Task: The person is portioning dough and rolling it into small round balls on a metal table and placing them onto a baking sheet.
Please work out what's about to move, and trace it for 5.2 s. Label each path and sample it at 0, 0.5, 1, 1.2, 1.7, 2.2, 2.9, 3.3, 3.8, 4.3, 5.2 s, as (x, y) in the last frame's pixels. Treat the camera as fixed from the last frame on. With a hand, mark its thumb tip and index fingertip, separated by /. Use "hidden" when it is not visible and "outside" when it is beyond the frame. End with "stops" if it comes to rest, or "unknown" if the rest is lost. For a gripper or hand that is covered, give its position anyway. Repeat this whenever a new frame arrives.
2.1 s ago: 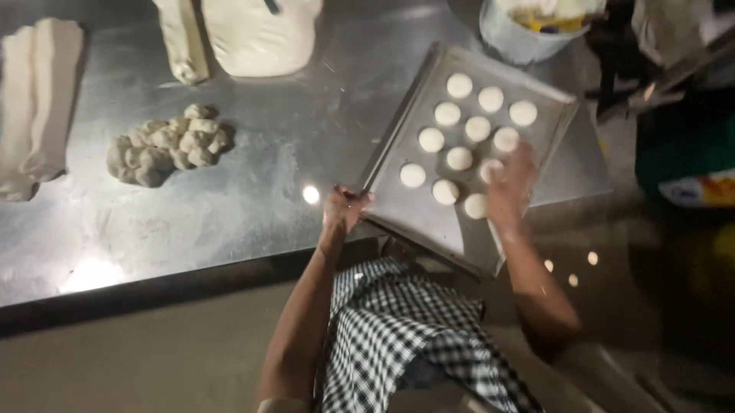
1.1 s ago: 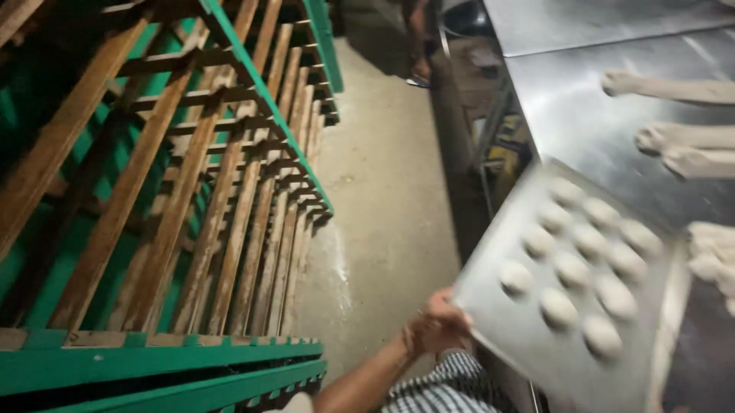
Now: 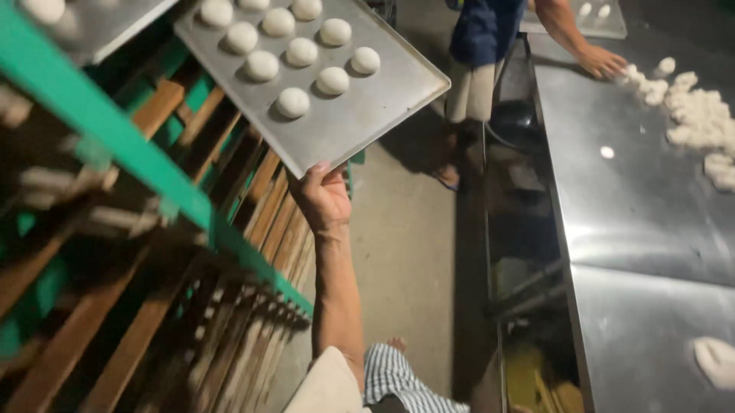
metal baking tray of dough balls: (310, 67) outside hidden hidden hidden hidden hidden hidden hidden hidden hidden
left hand: (322, 166)/(295, 134) outside (390, 205)/(395, 183) (414, 329)/(429, 326) (583, 383)/(596, 380) outside (533, 380)/(538, 372) outside (568, 408)/(582, 408) (536, 375)/(548, 368) outside

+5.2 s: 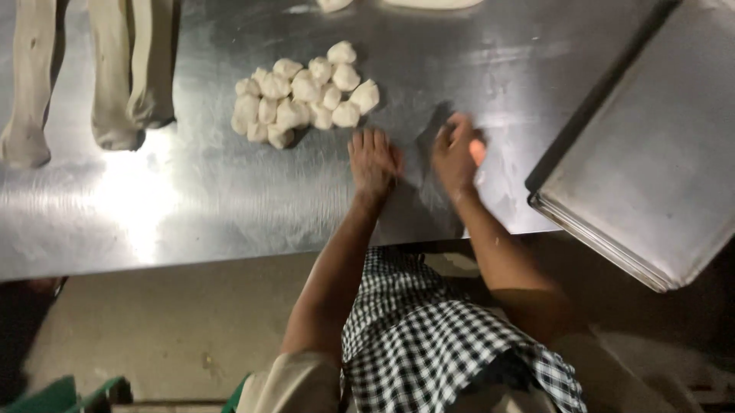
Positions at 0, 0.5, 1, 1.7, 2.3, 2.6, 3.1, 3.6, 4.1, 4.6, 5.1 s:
small dough ball: hidden hidden hidden (643, 128) (714, 109) (706, 113) stops
small dough ball: hidden hidden hidden (640, 227) (691, 233) (704, 142) (684, 143) stops
left hand: (393, 158)/(384, 149) (401, 156)/(393, 150) (390, 179)/(386, 173) (648, 143)/(660, 116) (714, 119)/outside (613, 121)/(609, 95) (370, 216)/(360, 206) (331, 173)/(330, 154) (336, 235)/(326, 218) (340, 243)/(334, 232) (383, 193)/(374, 184)
right hand: (441, 137)/(450, 127) (471, 127)/(483, 119) (476, 152)/(489, 143) (640, 229)/(646, 210) (685, 238)/(713, 219) (694, 149)/(728, 134) (659, 116)/(699, 101) (353, 159)/(337, 146) (432, 219)/(439, 199) (443, 220)/(443, 210) (412, 185)/(415, 172)

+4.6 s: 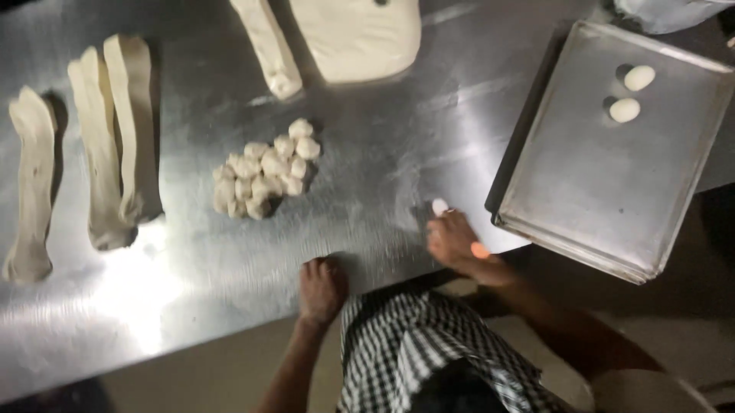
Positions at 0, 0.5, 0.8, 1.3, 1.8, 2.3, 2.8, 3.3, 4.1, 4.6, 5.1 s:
small dough ball: hidden hidden hidden hidden hidden hidden hidden (568, 203) (629, 200) (662, 199) (663, 174)
small dough ball: hidden hidden hidden (441, 241) (435, 215) (428, 188) (422, 162) (568, 256) (731, 281) (669, 257) (618, 225)
left hand: (339, 271)/(333, 262) (370, 216)/(361, 208) (336, 237)/(329, 224) (352, 262)/(346, 250) (379, 212)/(375, 199) (382, 191)/(379, 184) (386, 187)/(382, 179) (550, 208)/(554, 187) (641, 189)/(626, 159) (635, 206)/(641, 183) (485, 194)/(478, 182)
right hand: (431, 230)/(429, 221) (395, 202)/(394, 190) (435, 205)/(436, 193) (430, 234)/(430, 224) (418, 199)/(421, 190) (426, 177)/(428, 171) (425, 160)/(436, 152) (567, 257)/(571, 243) outside (674, 262)/(694, 244) (613, 229)/(634, 217)

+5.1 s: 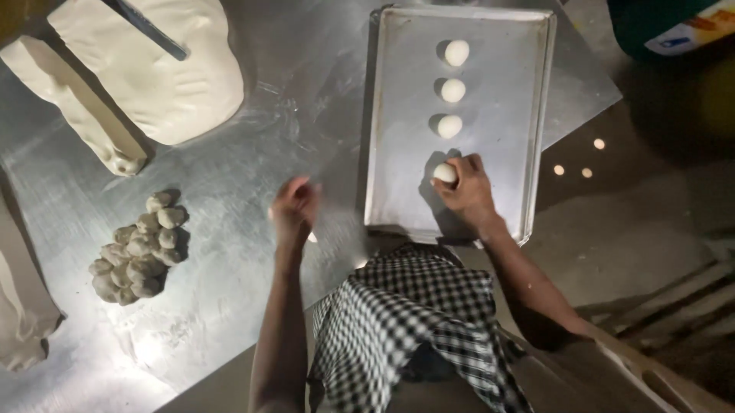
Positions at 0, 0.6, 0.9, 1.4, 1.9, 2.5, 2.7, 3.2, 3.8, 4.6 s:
small dough ball: (449, 126) (449, 126) (455, 125) (426, 174) stops
small dough ball: (444, 174) (445, 155) (437, 198) stops
left hand: (317, 190)/(307, 181) (234, 275)/(231, 271) (227, 267)/(221, 262) (194, 281)/(164, 276) (151, 311)/(132, 307) (229, 286)/(218, 278) (251, 326)/(242, 318) (255, 265)/(243, 256) (228, 262)/(222, 258) (253, 288)/(248, 281)
right hand: (435, 182)/(449, 164) (435, 160)/(455, 152) (446, 131)/(463, 118) (309, 196)/(298, 187) (215, 278)/(207, 258) (240, 249)/(247, 243) (284, 291)/(274, 282) (254, 238)/(251, 227) (259, 226)/(260, 212) (289, 259)/(288, 255)

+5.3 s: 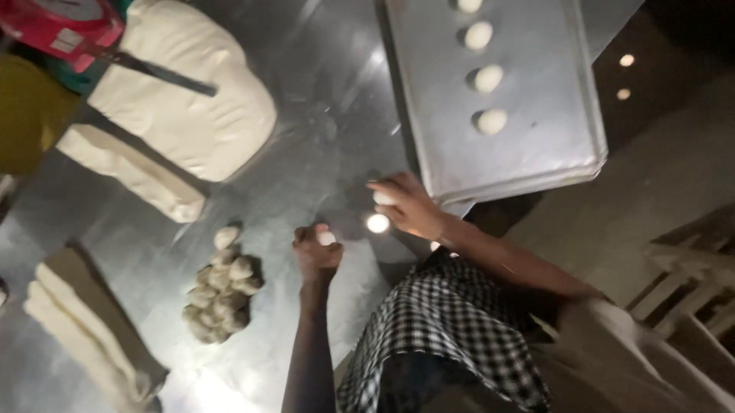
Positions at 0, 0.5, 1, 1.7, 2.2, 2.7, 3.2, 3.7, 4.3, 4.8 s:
small dough ball: (326, 237) (468, 138) (461, 133) (468, 137) stops
small dough ball: (385, 197) (532, 129) (526, 131) (587, 98) stops
small dough ball: hidden hidden hidden hidden (331, 310) (401, 240) hidden hidden hidden hidden
left hand: (336, 241)/(327, 226) (462, 155)/(464, 129) (454, 147)/(455, 126) (333, 355)/(317, 347) (240, 336)/(216, 335) (343, 313)/(326, 303) (357, 303)/(344, 293) (349, 229)/(328, 224) (338, 229)/(324, 228) (334, 248)/(324, 247)
right hand: (381, 203)/(374, 185) (532, 134)/(538, 112) (521, 140)/(526, 117) (303, 301)/(278, 287) (330, 325)/(330, 311) (395, 243)/(389, 225) (397, 242)/(388, 232) (352, 203)/(348, 197) (347, 189)/(346, 181) (382, 176)/(380, 167)

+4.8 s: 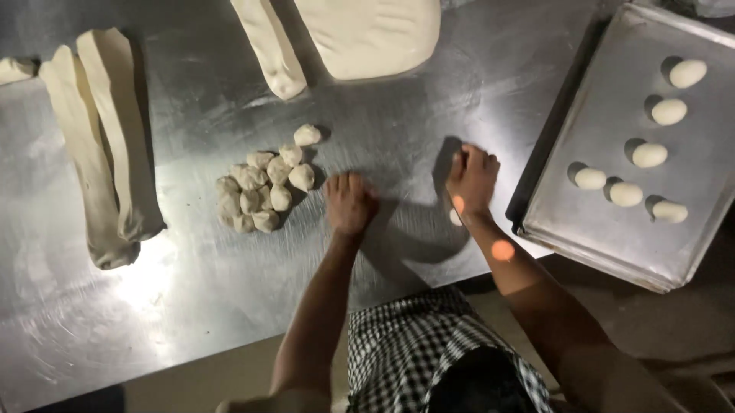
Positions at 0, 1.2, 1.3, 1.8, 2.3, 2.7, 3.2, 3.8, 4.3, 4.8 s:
small dough ball: hidden (477, 203) (550, 190) (615, 178) (606, 168) (616, 172) stops
small dough ball: hidden (605, 213) (699, 213) (734, 206) (714, 195) (700, 237) stops
small dough ball: hidden hidden hidden hidden hidden (323, 199) (323, 230) (460, 259) hidden hidden
left hand: (367, 189)/(359, 182) (466, 211)/(473, 194) (533, 199)/(547, 174) (588, 191)/(609, 170) (586, 186)/(605, 155) (418, 246)/(408, 225) (287, 269)/(278, 254) (360, 284)/(351, 268) (359, 282)/(349, 268) (384, 220)/(376, 211)
right hand: (455, 157)/(460, 147) (543, 217)/(559, 196) (623, 213)/(639, 200) (666, 214)/(678, 198) (647, 204)/(670, 189) (490, 194)/(484, 180) (324, 230)/(325, 219) (453, 255)/(463, 248) (446, 265)/(441, 254) (419, 204)/(421, 196)

